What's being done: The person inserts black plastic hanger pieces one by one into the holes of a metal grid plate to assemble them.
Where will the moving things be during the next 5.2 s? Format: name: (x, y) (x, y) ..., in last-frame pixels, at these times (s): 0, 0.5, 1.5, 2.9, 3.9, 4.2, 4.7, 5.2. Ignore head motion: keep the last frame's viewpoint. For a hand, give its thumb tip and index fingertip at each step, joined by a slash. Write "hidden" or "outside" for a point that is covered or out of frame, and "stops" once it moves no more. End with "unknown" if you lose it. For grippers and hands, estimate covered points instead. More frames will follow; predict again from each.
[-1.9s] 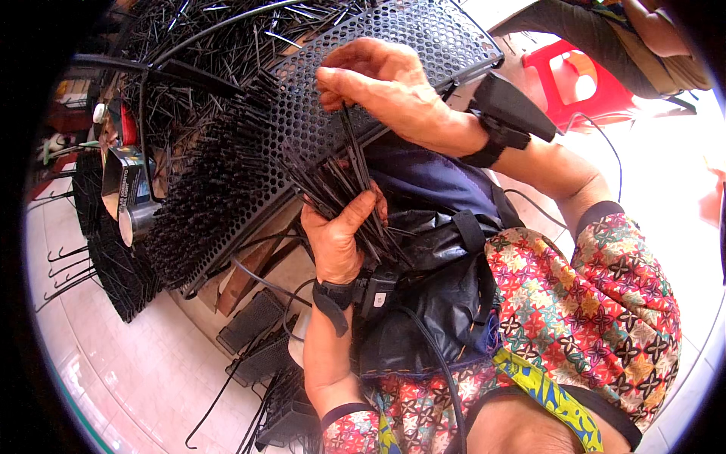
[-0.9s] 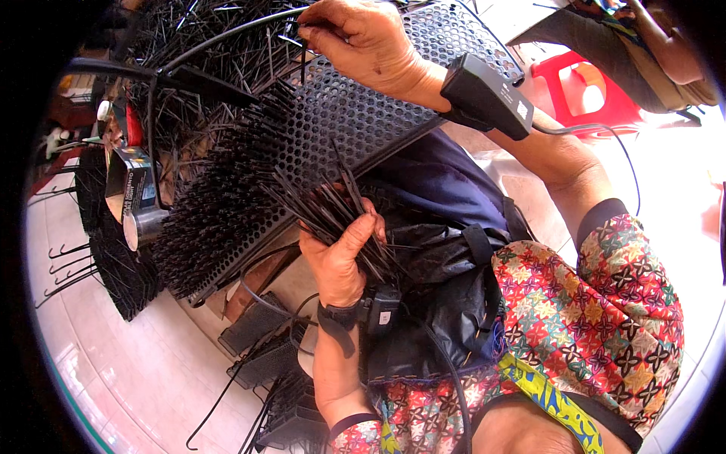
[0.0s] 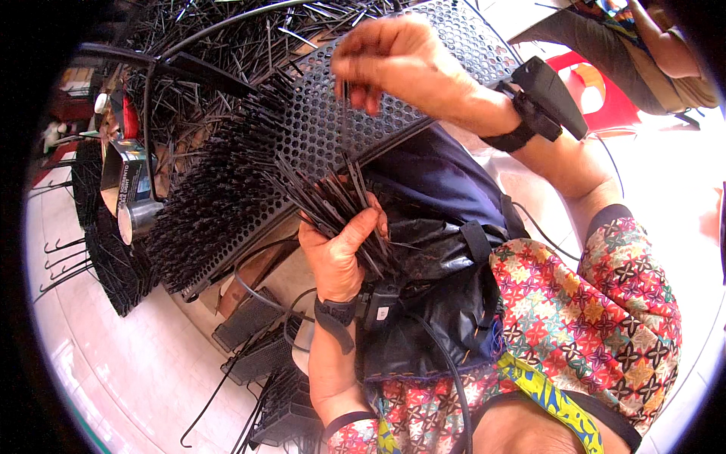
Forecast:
bundle of black plastic sticks: (334, 210) (331, 208) (328, 214) (322, 215) (320, 216) (320, 216) (324, 218) (316, 224)
black plastic stick: (344, 119) (292, 65) hidden hidden hidden hidden hidden hidden
small bunch of black plastic sticks: hidden hidden (360, 173) (317, 58) (309, 83) hidden hidden hidden
left hand: (374, 210)/(348, 182) (374, 208)/(346, 179) (368, 207)/(342, 180) (360, 208)/(331, 181) (360, 209)/(331, 182) (360, 210)/(329, 184) (363, 210)/(332, 182) (354, 217)/(320, 184)
right hand: (339, 66)/(336, 73) (276, 43)/(271, 33) (346, 134)/(349, 135) (323, 18)/(322, 21) (313, 64)/(305, 51) (335, 115)/(326, 104) (288, 78)/(297, 66) (269, 76)/(261, 71)

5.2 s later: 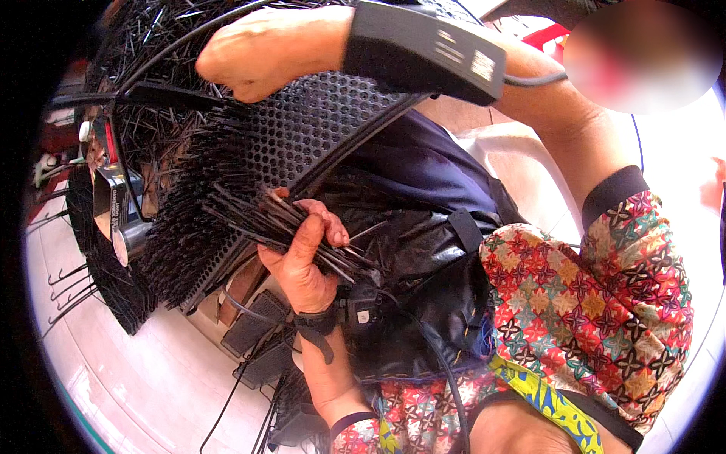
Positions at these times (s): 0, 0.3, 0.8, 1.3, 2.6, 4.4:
bundle of black plastic sticks: (284, 227) (280, 233) (264, 253) (245, 260) (228, 283) (286, 217)
black plastic stick: (365, 232) (368, 231) (346, 230) (316, 232) (284, 240) (266, 162)
left hand: (319, 217)/(286, 186) (303, 219)/(271, 188) (249, 237)/(225, 202) (213, 250)/(206, 217) (182, 271)/(175, 244) (328, 200)/(311, 184)
right hand: (226, 85)/(220, 81) (240, 78)/(229, 73) (239, 75)/(236, 71) (368, 192)/(372, 177) (350, 235)/(335, 226) (303, 187)/(304, 163)

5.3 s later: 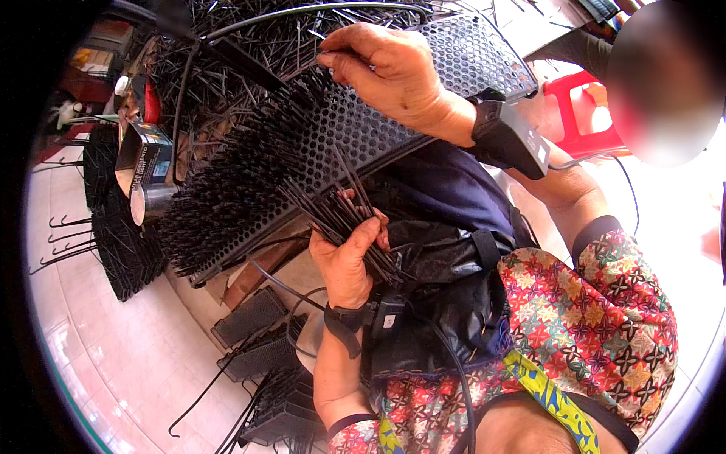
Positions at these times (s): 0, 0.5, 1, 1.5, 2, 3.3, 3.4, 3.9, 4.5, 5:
bundle of black plastic sticks: (343, 225) (343, 226) (344, 226) (349, 222) (347, 221) (341, 223) (341, 219) (346, 221) (352, 220) (364, 218)
black plastic stick: (352, 179) (353, 179) (355, 178) (364, 185) (338, 70) hidden hidden hidden hidden hidden
black plastic stick: hidden hidden hidden hidden (362, 182) (362, 160) (348, 105) hidden hidden hidden
right hand: (325, 60)/(328, 50) (312, 101)/(301, 90) (355, 159)/(357, 152) (358, 159)/(351, 142) (343, 51)/(350, 33) (351, 117)/(349, 109) (347, 73)/(345, 62) (328, 80)/(321, 66) (322, 112)/(315, 99) (330, 182)/(332, 175)

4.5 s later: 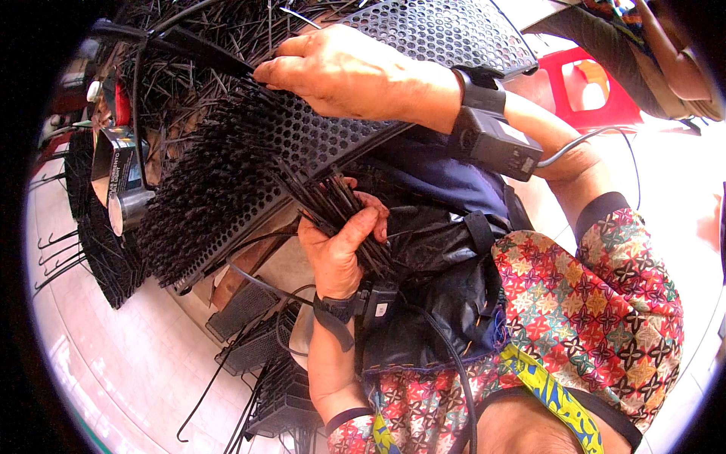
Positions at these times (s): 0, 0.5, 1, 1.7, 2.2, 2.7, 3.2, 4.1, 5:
bundle of black plastic sticks: (336, 211) (348, 208) (350, 211) (357, 207) (352, 215) (361, 211) (342, 206) (346, 211) (358, 209)
left hand: (374, 210)/(350, 180) (390, 214)/(373, 189) (390, 214)/(372, 184) (391, 215)/(370, 185) (389, 217)/(372, 188) (398, 227)/(382, 192) (376, 207)/(360, 177) (382, 212)/(367, 180) (394, 209)/(379, 184)
right hand: (295, 94)/(286, 80) (307, 174)/(310, 164) (333, 66)/(331, 75) (320, 51)/(319, 33) (311, 126)/(332, 106) (340, 160)/(345, 160) (329, 30)/(335, 11) (275, 90)/(272, 75) (315, 190)/(319, 167)

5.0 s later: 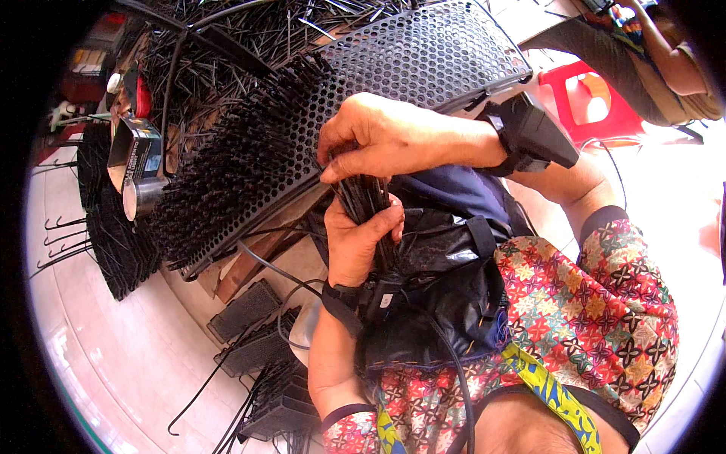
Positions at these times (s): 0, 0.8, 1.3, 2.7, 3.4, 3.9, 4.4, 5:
black plastic stick: hidden hidden hidden hidden hidden hidden (374, 174) (305, 85)
left hand: (400, 207)/(386, 185) (402, 209)/(387, 183) (411, 214)/(397, 185) (396, 219)/(388, 187) (385, 209)/(377, 180) (380, 205)/(375, 181) stops
right hand: (327, 183)/(330, 164) (322, 53)/(326, 46) (325, 134)/(325, 113) (347, 162)/(349, 155) (305, 62)/(309, 46) (332, 127)/(348, 105) (360, 154)/(362, 147) (307, 75)/(312, 62)

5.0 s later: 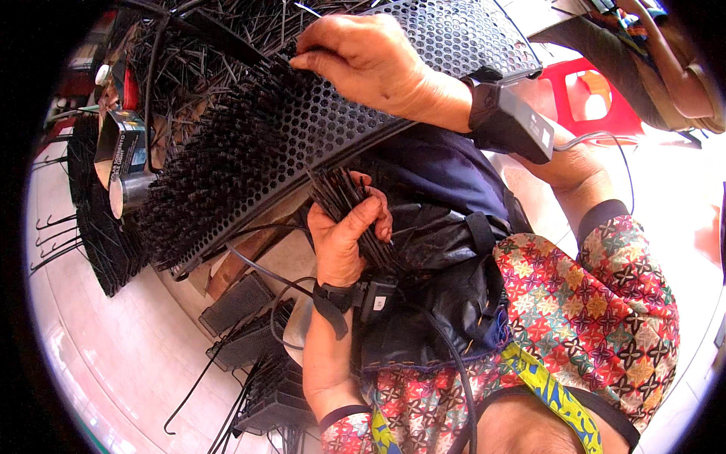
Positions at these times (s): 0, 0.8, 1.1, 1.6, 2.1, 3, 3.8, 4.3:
bundle of black plastic sticks: (346, 204) (284, 209) (278, 207) (295, 191) (321, 203) (344, 212) stops
left hand: (375, 197)/(367, 178) (247, 173)/(246, 152) (257, 166)/(238, 153) (339, 170)/(313, 154) (365, 211)/(353, 194) (378, 221)/(369, 205) stops
right hand: (299, 64)/(305, 50) (346, 188)/(350, 217) (349, 157)/(331, 207) (349, 146)/(336, 169) (334, 136)/(327, 128) (277, 68)/(280, 58) (286, 121)/(282, 105) (329, 178)/(332, 166)

